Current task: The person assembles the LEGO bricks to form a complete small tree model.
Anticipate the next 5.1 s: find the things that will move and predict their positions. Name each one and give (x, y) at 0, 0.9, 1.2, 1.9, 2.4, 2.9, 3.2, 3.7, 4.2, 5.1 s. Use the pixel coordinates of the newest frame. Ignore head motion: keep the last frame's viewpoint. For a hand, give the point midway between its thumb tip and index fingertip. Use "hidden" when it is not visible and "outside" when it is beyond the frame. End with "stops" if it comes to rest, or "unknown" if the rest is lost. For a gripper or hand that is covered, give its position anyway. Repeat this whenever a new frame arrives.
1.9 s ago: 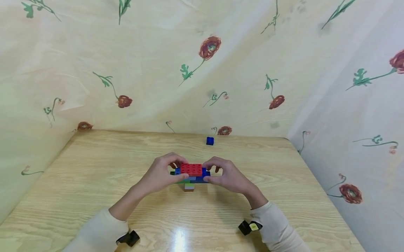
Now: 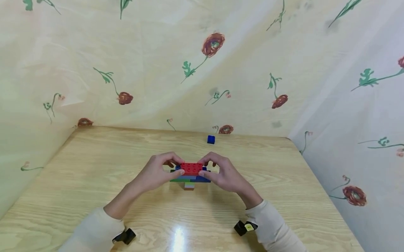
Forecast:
small dark blue square brick: (211, 139) (211, 139) (211, 139) (210, 140) (211, 139) (212, 137) (210, 139) (204, 149) (194, 162) (192, 165)
right hand: (205, 169) (212, 152) (218, 136) (219, 137) (219, 138) (220, 138) (219, 140) (214, 149) (203, 162) (201, 167)

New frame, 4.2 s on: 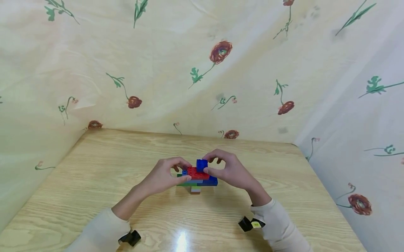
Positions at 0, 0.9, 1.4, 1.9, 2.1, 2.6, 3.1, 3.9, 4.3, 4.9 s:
small dark blue square brick: (202, 165) (200, 168) (199, 169) (199, 169) (199, 169) (200, 170) (199, 163) (198, 152) stops
multicolored LEGO tree model: (196, 180) (198, 181) (197, 181) (197, 181) (197, 181) (197, 182) (198, 177) (197, 168) stops
left hand: (197, 174) (203, 169) (203, 169) (203, 170) (203, 170) (204, 171) (202, 164) (201, 154) stops
right hand: (210, 165) (208, 170) (208, 171) (208, 171) (208, 171) (208, 171) (209, 165) (209, 155) stops

